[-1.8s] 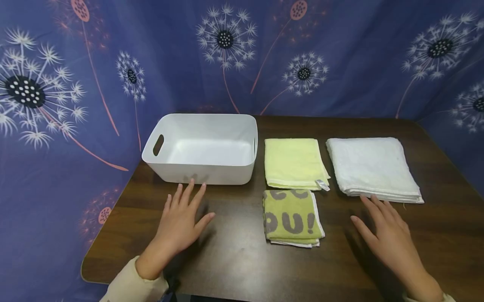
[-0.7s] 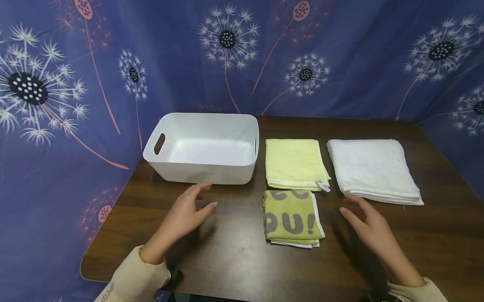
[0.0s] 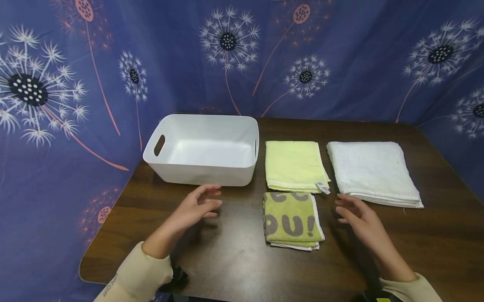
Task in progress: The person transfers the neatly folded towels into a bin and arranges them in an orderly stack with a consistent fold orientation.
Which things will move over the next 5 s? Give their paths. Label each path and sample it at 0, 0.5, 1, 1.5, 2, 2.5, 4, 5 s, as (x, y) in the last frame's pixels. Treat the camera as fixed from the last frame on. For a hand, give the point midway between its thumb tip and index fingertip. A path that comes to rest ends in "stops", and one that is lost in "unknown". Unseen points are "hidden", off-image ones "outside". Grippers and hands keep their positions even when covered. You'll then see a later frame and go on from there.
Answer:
left hand: (225, 196) (231, 192) (237, 194) (249, 199) (258, 202) (265, 204) (274, 204) (274, 198)
right hand: (344, 202) (338, 202) (334, 203) (330, 204) (328, 204) (327, 205) (318, 211) (317, 209)

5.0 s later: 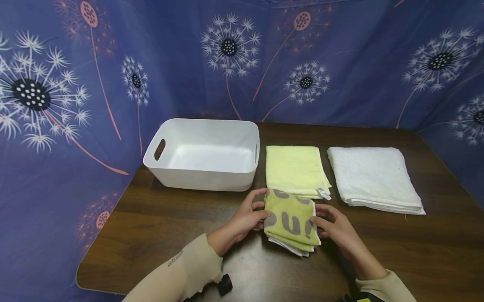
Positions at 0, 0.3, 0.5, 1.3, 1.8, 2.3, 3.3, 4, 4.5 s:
green towel with gray letters: (290, 220) (292, 218) (292, 215) (291, 207) (289, 201) (286, 196) (278, 189) (270, 181) (264, 177)
left hand: (275, 203) (276, 200) (276, 199) (273, 191) (269, 182) (266, 178) (258, 170) (249, 163) (244, 159)
right hand: (317, 214) (318, 212) (320, 210) (320, 202) (319, 194) (317, 188) (310, 180) (301, 171) (298, 167)

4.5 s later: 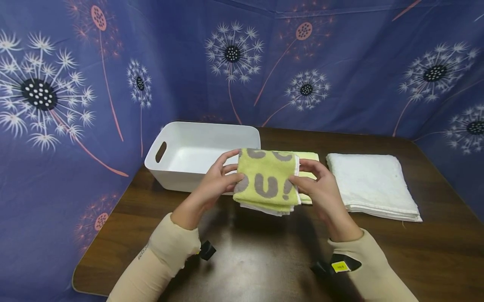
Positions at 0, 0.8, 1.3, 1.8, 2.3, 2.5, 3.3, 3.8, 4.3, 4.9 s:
green towel with gray letters: (266, 180) (262, 176) (262, 175) (262, 174) (262, 174) (261, 174) (260, 172) (257, 170) (254, 169) (250, 166)
left hand: (247, 162) (242, 157) (242, 158) (241, 157) (241, 157) (241, 156) (239, 156) (236, 153) (234, 151) (231, 150)
right hand: (299, 171) (294, 166) (296, 165) (295, 164) (294, 164) (294, 164) (292, 163) (289, 161) (286, 159) (283, 156)

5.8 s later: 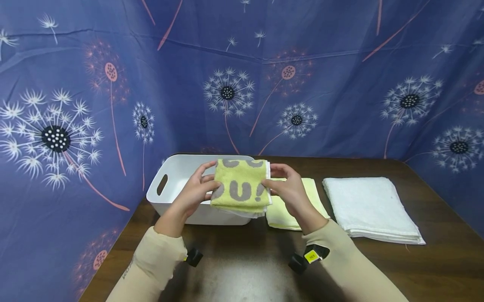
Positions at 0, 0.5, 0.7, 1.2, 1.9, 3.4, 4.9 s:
green towel with gray letters: (240, 185) (236, 181) (234, 180) (230, 179) (225, 177) (217, 172) (210, 172)
left hand: (222, 172) (217, 168) (215, 167) (212, 166) (207, 164) (200, 161) (196, 162)
right hand: (270, 175) (264, 172) (263, 170) (258, 169) (253, 167) (244, 162) (236, 163)

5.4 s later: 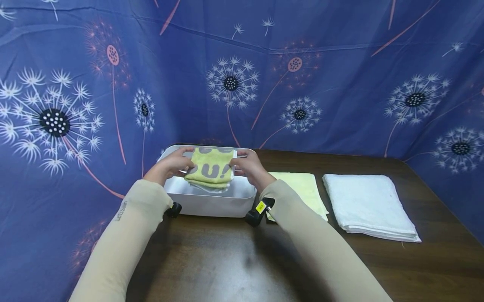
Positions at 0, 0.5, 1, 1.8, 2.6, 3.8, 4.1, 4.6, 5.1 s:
green towel with gray letters: (211, 168) (211, 171) (211, 171) (213, 174) (213, 182) stops
left hand: (197, 157) (198, 160) (199, 162) (200, 167) (199, 163) (214, 147) (220, 147) (232, 145) (247, 144)
right hand: (237, 159) (237, 162) (234, 161) (233, 165) (233, 163) (240, 152) (248, 150) (263, 147) (277, 145)

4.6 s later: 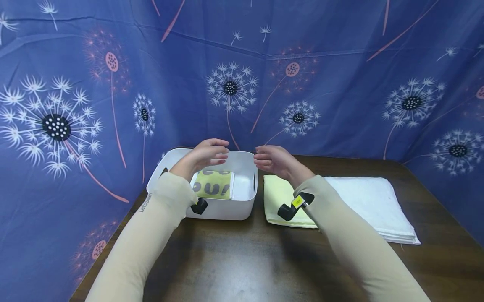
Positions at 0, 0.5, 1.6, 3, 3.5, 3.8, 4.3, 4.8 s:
left hand: (232, 148) (246, 147) (274, 155) (289, 175) (284, 185) (282, 189) (278, 194) (274, 197)
right hand: (262, 149) (275, 148) (303, 152) (321, 170) (322, 179) (323, 185) (322, 191) (320, 194)

